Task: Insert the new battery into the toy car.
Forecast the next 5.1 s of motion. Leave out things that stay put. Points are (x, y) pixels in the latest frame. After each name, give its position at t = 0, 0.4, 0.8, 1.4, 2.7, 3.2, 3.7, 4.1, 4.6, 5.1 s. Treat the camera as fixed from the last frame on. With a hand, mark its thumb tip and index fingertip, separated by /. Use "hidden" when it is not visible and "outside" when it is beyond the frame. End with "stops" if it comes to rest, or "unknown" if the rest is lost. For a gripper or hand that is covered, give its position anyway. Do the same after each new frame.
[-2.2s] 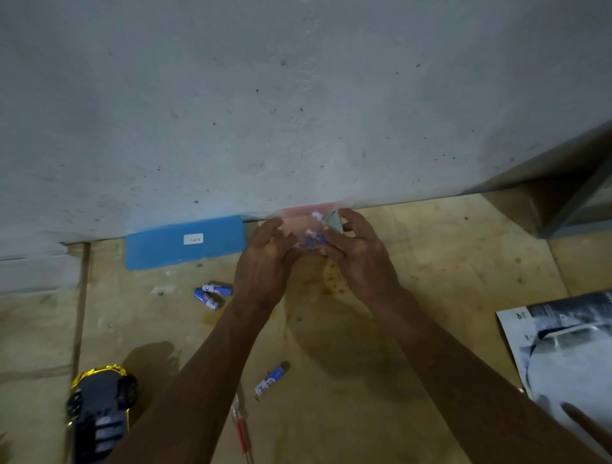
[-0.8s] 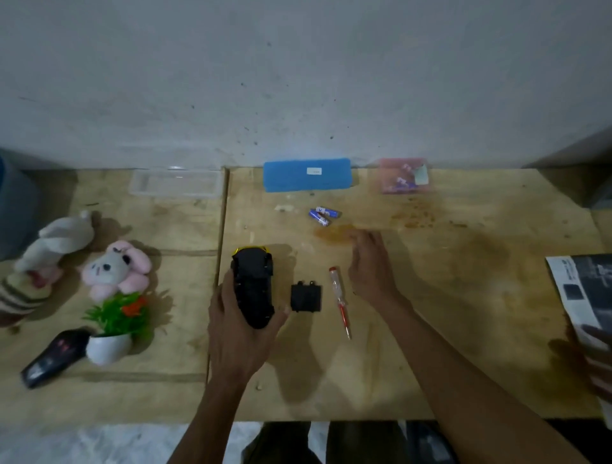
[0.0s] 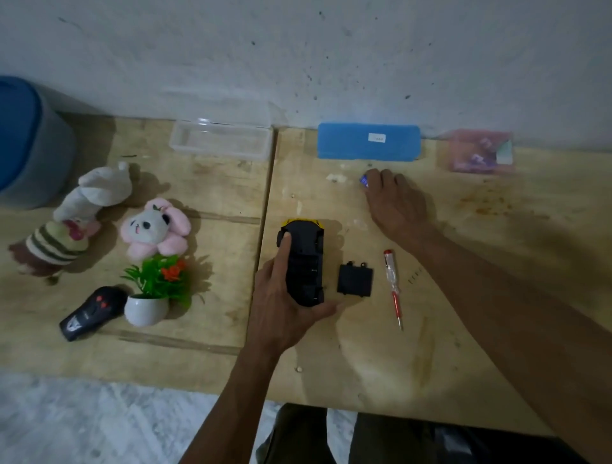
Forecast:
black and yellow toy car: (303, 262) (301, 262) (291, 249) (357, 209) (294, 258) (287, 267) (266, 252) (268, 241) (273, 251) (272, 260)
blue AA battery: (393, 182) (396, 180) (425, 186) hidden (300, 206) (286, 214) (265, 213) (264, 206) (266, 210) (258, 212)
blue AA battery: (365, 181) (384, 205) (418, 227) (536, 256) hidden hidden (379, 188) (354, 196) (300, 159) (303, 200)
blue AA battery: hidden (384, 224) (421, 256) (531, 285) (412, 226) (414, 194) (408, 183) (379, 194) hidden hidden
left hand: (338, 308)/(284, 233) (336, 306)/(285, 229) (354, 320)/(286, 184) (432, 334)/(362, 59) (371, 366)/(300, 123) (362, 374)/(299, 136) (341, 350)/(274, 130) (333, 323)/(270, 129) (329, 331)/(283, 136) (328, 341)/(288, 145)
right hand: (374, 189)/(379, 181) (383, 182)/(365, 176) (435, 151)/(387, 174) (548, 107)/(459, 83) (320, 192)/(342, 184) (292, 220)/(363, 208) (370, 162)/(354, 139) (344, 170)/(337, 149) (260, 151)/(264, 149) (245, 213)/(243, 174)

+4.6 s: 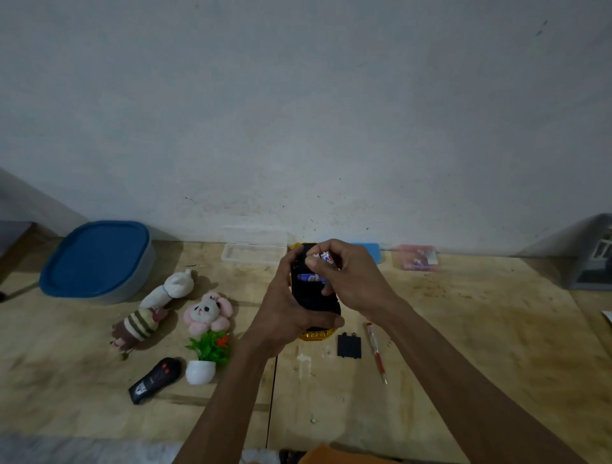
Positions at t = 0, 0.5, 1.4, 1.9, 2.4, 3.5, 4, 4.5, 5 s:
black and yellow toy car: (315, 291) (314, 294) (310, 292) (309, 287) (308, 286) (301, 292) (303, 294) (307, 297) (307, 314)
blue AA battery: (310, 277) (307, 278) (302, 279) (301, 273) (305, 273) (299, 280) (300, 283) (305, 286) (305, 305)
blue AA battery: (323, 258) (324, 273) (304, 287) (303, 281) (306, 282) (299, 288) (301, 292) (306, 295) (305, 313)
blue AA battery: hidden hidden hidden (332, 267) (328, 256) (299, 296) (300, 300) (305, 303) (307, 320)
left hand: (337, 328)/(314, 251) (337, 333)/(317, 254) (340, 333)/(309, 254) (339, 329)/(305, 246) (335, 326)/(302, 248) (326, 327)/(292, 252) (331, 336)/(297, 255) (333, 338)/(303, 258) (328, 347)/(301, 284)
right hand: (310, 256)/(309, 256) (302, 279)/(300, 265) (308, 284)/(307, 280) (299, 277)/(312, 280) (305, 253)/(310, 261) (308, 287)/(315, 290) (302, 299)/(318, 288) (311, 304)/(324, 289) (347, 335)/(356, 325)

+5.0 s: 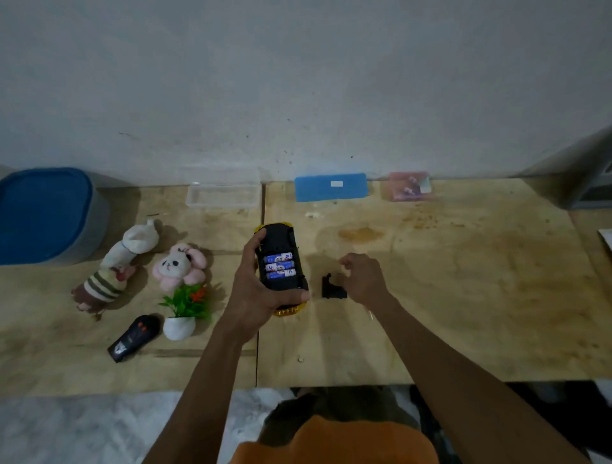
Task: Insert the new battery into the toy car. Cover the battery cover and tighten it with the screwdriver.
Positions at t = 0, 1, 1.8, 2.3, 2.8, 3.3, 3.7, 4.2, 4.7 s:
black and yellow toy car: (281, 268) (289, 267) (291, 255) (294, 251) (296, 254) (301, 254) (295, 258) (293, 250) (299, 255)
black battery cover: (333, 287) (334, 287) (310, 226) (293, 242) (293, 247) (299, 250) (293, 255) (291, 243) (297, 250)
blue AA battery: (278, 257) (286, 258) (287, 243) hidden hidden hidden hidden hidden hidden
blue AA battery: (279, 266) (288, 266) (289, 252) hidden hidden hidden hidden hidden hidden
blue AA battery: (281, 275) (289, 273) (290, 260) hidden hidden hidden hidden (291, 262) (289, 262)
left hand: (306, 302)/(272, 233) (315, 298)/(281, 236) (318, 295)/(285, 216) (324, 294)/(289, 203) (324, 298)/(290, 205) (329, 303)/(295, 207) (324, 305)/(290, 211) (322, 294)/(288, 203) (326, 302)/(295, 209)
right hand: (330, 279)/(341, 266) (335, 283)/(343, 273) (315, 207)/(317, 208) (301, 219)/(303, 219) (301, 223)/(303, 222) (301, 224)/(306, 220) (297, 232)/(301, 228) (301, 220)/(305, 219) (301, 230)/(305, 228)

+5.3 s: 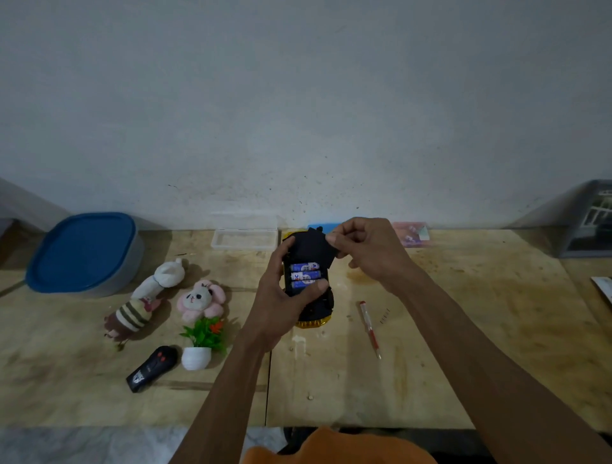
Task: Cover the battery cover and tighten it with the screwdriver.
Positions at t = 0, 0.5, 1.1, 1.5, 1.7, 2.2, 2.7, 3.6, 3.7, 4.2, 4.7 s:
black battery cover: (318, 247) (316, 247) (302, 271) (306, 273) (305, 276) (302, 276) (301, 277) (296, 273) (295, 274) (303, 281) (304, 274)
left hand: (326, 284)/(300, 237) (310, 280)/(293, 236) (328, 315)/(302, 242) (331, 316)/(305, 240) (331, 320)/(304, 243) (326, 319)/(297, 244) (328, 318)/(298, 243) (321, 316)/(293, 241) (322, 317)/(295, 241) (329, 323)/(301, 247) (330, 321)/(303, 243)
right hand: (330, 235)/(333, 239) (329, 236)/(333, 239) (308, 257)/(312, 256) (310, 258)/(313, 256) (307, 261)/(310, 258) (302, 263)/(304, 249) (301, 268)/(307, 254) (299, 266)/(306, 256) (300, 266)/(306, 257) (302, 270)/(307, 258) (306, 263)/(310, 255)

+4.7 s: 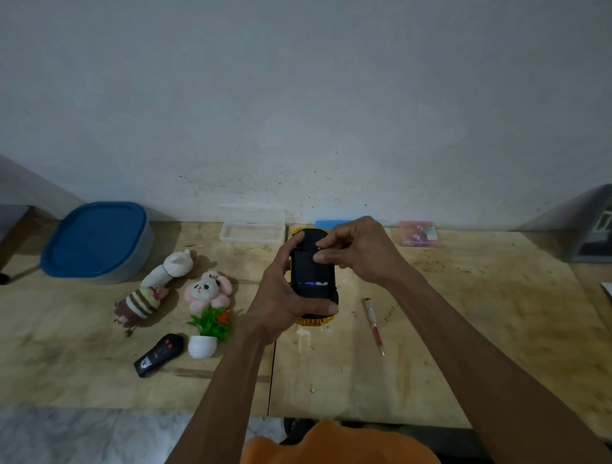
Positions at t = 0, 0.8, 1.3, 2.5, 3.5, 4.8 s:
black and yellow toy car: (314, 276) (317, 280) (309, 265) (306, 267) (301, 265) (309, 273)
left hand: (337, 313)/(312, 236) (340, 318)/(314, 240) (331, 308)/(303, 225) (331, 309)/(303, 227) (325, 301)/(295, 225) (305, 264)/(298, 234)
right hand: (315, 256)/(319, 248) (319, 259)/(324, 253) (320, 251)/(318, 236) (311, 252)/(311, 234) (302, 257)/(305, 237) (319, 265)/(330, 252)

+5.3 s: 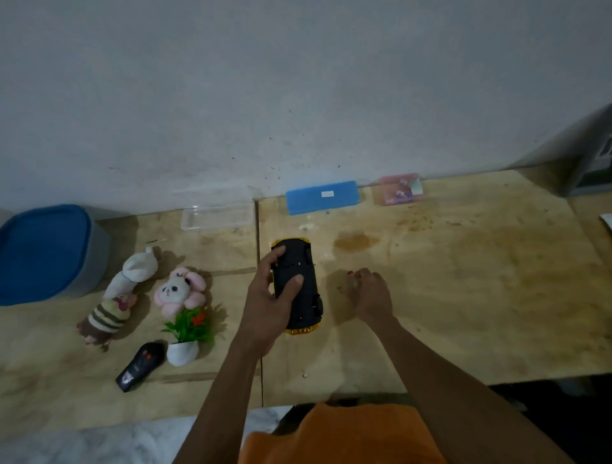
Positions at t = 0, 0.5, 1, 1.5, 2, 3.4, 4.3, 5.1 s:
black and yellow toy car: (295, 285) (287, 278) (281, 285) (284, 291) (283, 292) (278, 289) (285, 290) (284, 289)
black battery cover: (294, 281) (286, 273) (280, 279) (282, 285) (281, 286) (276, 284) (283, 284) (282, 282)
red and clear screwdriver: (352, 271) (351, 223) (311, 222) (319, 226) (317, 227) (287, 236) (296, 235) (288, 233)
left hand: (298, 277)/(285, 248) (300, 280)/(280, 240) (298, 287)/(269, 238) (302, 295)/(267, 239) (302, 296)/(267, 239) (298, 293)/(263, 238) (306, 295)/(271, 237) (297, 290)/(269, 237)
right hand: (353, 286)/(357, 281) (356, 210)/(363, 190) (314, 213)/(332, 165) (320, 218)/(345, 166) (320, 218)/(344, 164) (297, 212)/(294, 169) (297, 206)/(299, 164) (293, 207)/(290, 164)

